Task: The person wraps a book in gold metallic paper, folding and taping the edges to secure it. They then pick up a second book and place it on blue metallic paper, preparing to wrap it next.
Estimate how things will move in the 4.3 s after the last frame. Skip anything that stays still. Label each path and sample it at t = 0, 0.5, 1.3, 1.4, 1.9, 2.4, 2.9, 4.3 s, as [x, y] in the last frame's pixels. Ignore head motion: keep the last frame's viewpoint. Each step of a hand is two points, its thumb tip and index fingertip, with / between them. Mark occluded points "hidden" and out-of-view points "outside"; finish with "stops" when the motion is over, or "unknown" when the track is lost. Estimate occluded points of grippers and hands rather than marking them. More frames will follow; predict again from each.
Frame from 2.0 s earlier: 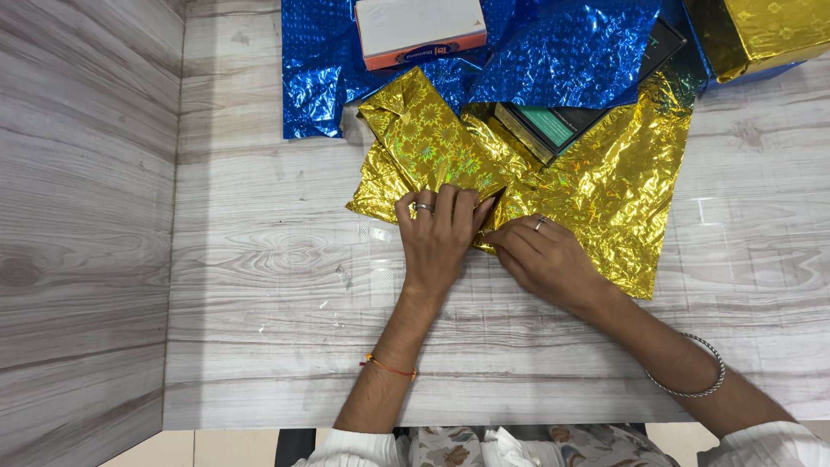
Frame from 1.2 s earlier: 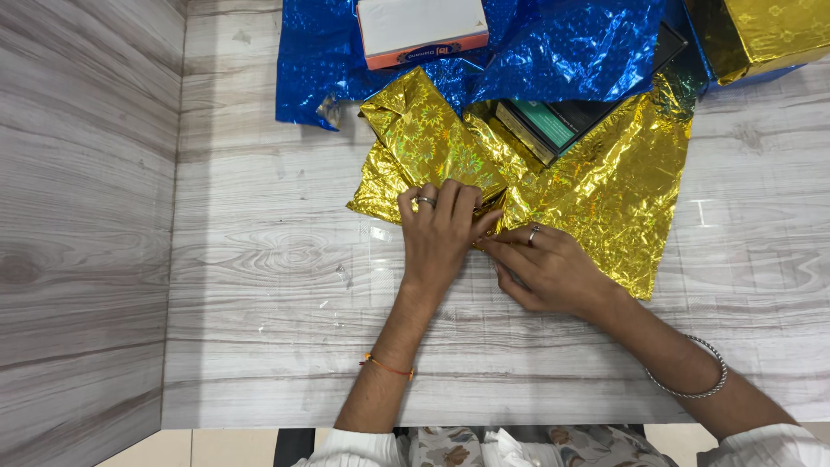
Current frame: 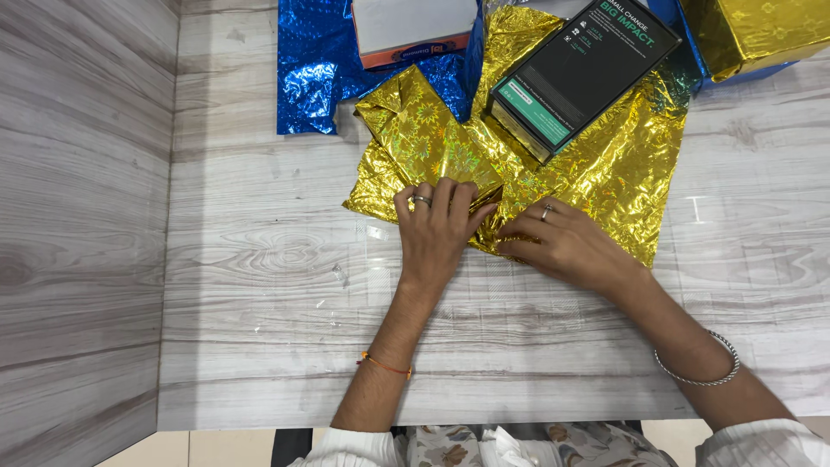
small book wrapped in gold paper: [429, 143] [430, 144] [433, 143] [432, 143] [432, 145] [445, 146] [464, 142] [449, 139]
left hand: [493, 206]/[469, 191] [494, 208]/[469, 192] [494, 208]/[471, 198] [493, 208]/[470, 199] [494, 211]/[472, 199] [486, 224]/[489, 207] [493, 229]/[483, 221] [478, 228]/[480, 204]
right hand: [517, 254]/[500, 246] [526, 228]/[520, 189] [505, 224]/[508, 193] [506, 229]/[509, 197] [519, 251]/[499, 243] [510, 237]/[503, 218] [511, 216]/[508, 206] [490, 211]/[496, 195]

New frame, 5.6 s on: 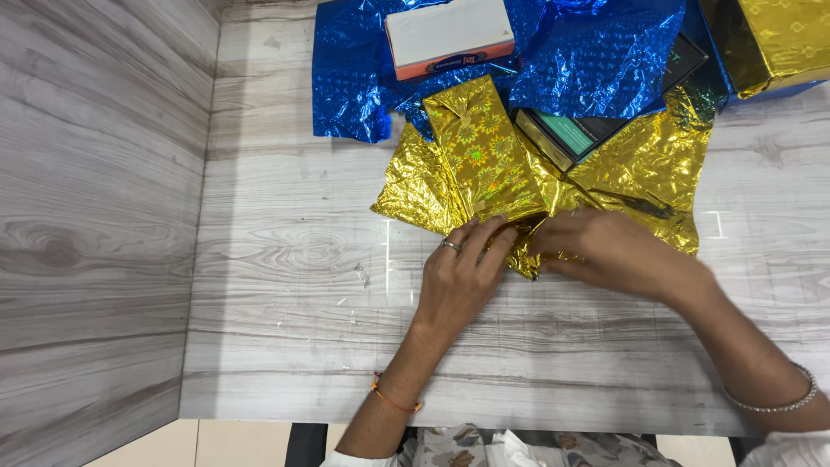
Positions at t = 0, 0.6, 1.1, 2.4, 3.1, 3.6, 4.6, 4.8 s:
left hand: [495, 251]/[507, 230] [492, 259]/[504, 241] [511, 256]/[505, 238] [506, 247]/[506, 221] stops
right hand: [544, 271]/[533, 248] [547, 271]/[531, 257] [546, 245]/[537, 231] [516, 214]/[521, 202] [480, 189]/[485, 179] [359, 298]/[344, 275] [344, 312]/[338, 304] [344, 314]/[342, 309]

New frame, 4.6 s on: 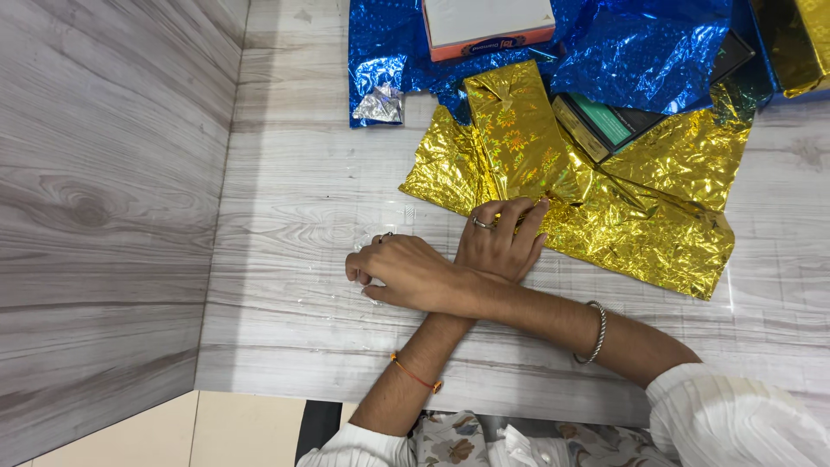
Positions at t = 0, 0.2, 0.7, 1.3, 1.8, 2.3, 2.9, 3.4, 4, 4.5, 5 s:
right hand: [369, 288]/[364, 279] [368, 290]/[367, 285] [382, 298]/[371, 278] [345, 272]/[330, 255] [336, 259]/[325, 250] [299, 298]/[286, 283] [301, 282]/[292, 275] [299, 278]/[286, 274] [312, 334]/[283, 323] [343, 281]/[334, 277] [367, 322]/[367, 306]

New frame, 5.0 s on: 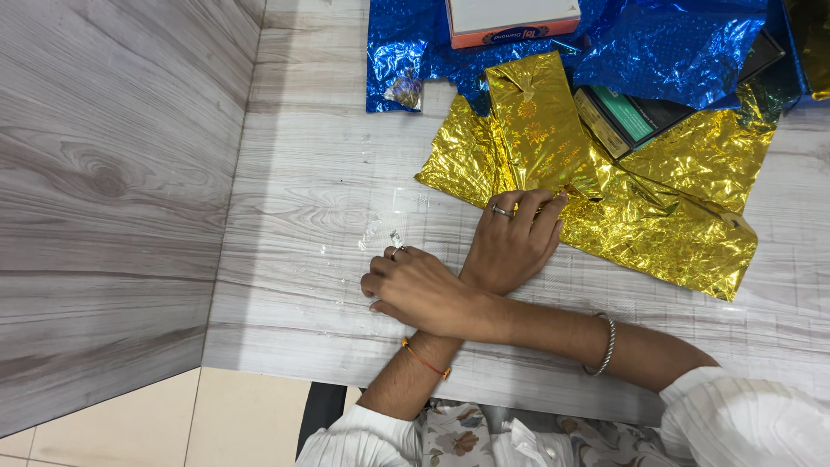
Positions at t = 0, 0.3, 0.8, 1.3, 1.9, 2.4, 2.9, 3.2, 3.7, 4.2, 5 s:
piece of clear tape: hidden hidden [358, 316] [360, 316] [509, 244] [574, 174] [574, 172] [581, 168] [579, 171] [576, 176] [568, 172]
left hand: [559, 222]/[559, 195] [558, 222]/[560, 195] [558, 223]/[559, 195] [557, 223]/[559, 195] [573, 227]/[564, 205] [564, 227]/[568, 207] [561, 225]/[569, 206] [558, 225]/[570, 205] [557, 221]/[564, 196] [559, 228]/[571, 197] [567, 235]/[576, 196]
right hand: [378, 309]/[379, 293] [395, 297]/[382, 290] [376, 314]/[372, 306] [376, 319]/[372, 306] [537, 259]/[517, 226] [582, 196]/[576, 162] [578, 196]/[575, 154] [581, 193]/[583, 150] [580, 194]/[586, 145] [580, 186]/[585, 154] [569, 183]/[589, 135]

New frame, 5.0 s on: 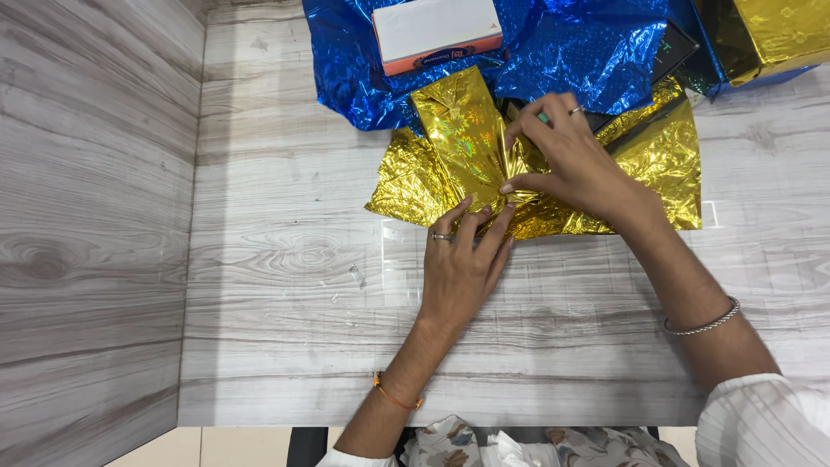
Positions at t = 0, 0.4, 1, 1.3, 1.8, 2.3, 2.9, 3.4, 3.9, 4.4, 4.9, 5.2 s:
small book wrapped in gold paper: [466, 139] [468, 139] [468, 139] [471, 138] [472, 138] [473, 136] [473, 137] [473, 137] [473, 146] [479, 184] [473, 208] [520, 190]
left hand: [510, 242]/[511, 206] [512, 241]/[512, 206] [513, 242]/[509, 207] [514, 242]/[510, 206] [505, 237]/[491, 191] [513, 240]/[509, 197] [518, 243]/[506, 204] [515, 242]/[513, 207] [489, 216]/[423, 175] [440, 216]/[370, 192] [408, 216]/[360, 191] [423, 218]/[384, 185]
right hand: [505, 193]/[515, 146] [500, 157]/[508, 116] [495, 187]/[499, 121] [500, 151]/[507, 120] [510, 205]/[501, 127] [514, 215]/[499, 130] [510, 198]/[503, 119] [507, 176]/[506, 124] [503, 183]/[522, 147] [525, 235]/[505, 149] [492, 283]/[491, 180] [565, 254]/[564, 137]

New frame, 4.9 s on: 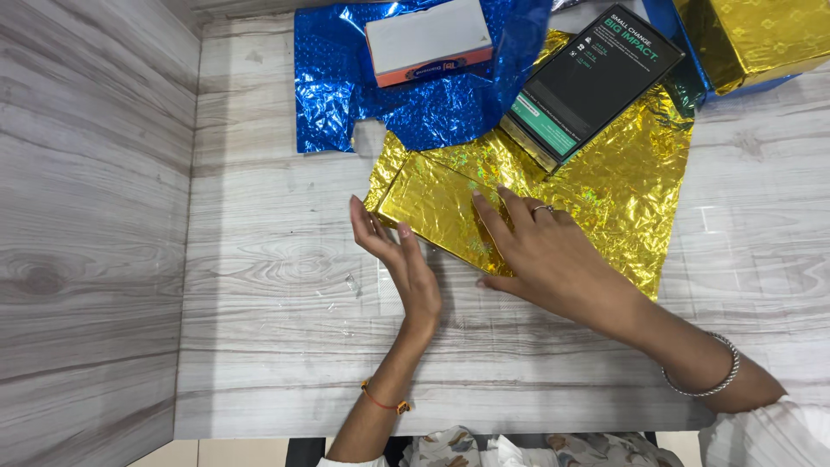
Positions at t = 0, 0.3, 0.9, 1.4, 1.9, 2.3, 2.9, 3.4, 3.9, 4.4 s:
small book wrapped in gold paper: [460, 214] [504, 196] [818, 20] [791, 23] [782, 16] stops
white and orange box: [428, 43] [428, 43] [428, 43] [428, 43] [428, 43] [428, 43] [428, 43] [428, 43] [457, 111] [454, 179]
blue metallic paper sheet: [460, 95] [460, 95] [460, 95] [460, 95] [460, 95] [460, 95] [519, 72] [505, 75] [538, 150] [524, 181]
left hand: [400, 223]/[352, 199] [414, 224]/[376, 193] [523, 267]/[511, 208] [524, 266]/[505, 207] [526, 264]/[507, 210] [529, 263]/[508, 210] [522, 254]/[502, 212] [513, 248]/[493, 211] [506, 256]/[500, 238] [515, 274]/[503, 270]
right hand: [483, 287]/[480, 186] [553, 258]/[548, 144] [753, 83]/outside [758, 70]/[785, 58] [708, 98]/[796, 11] [543, 186]/[549, 115] [551, 168]/[545, 131] [530, 155]/[507, 115] [556, 264]/[546, 248] [495, 234]/[488, 148]

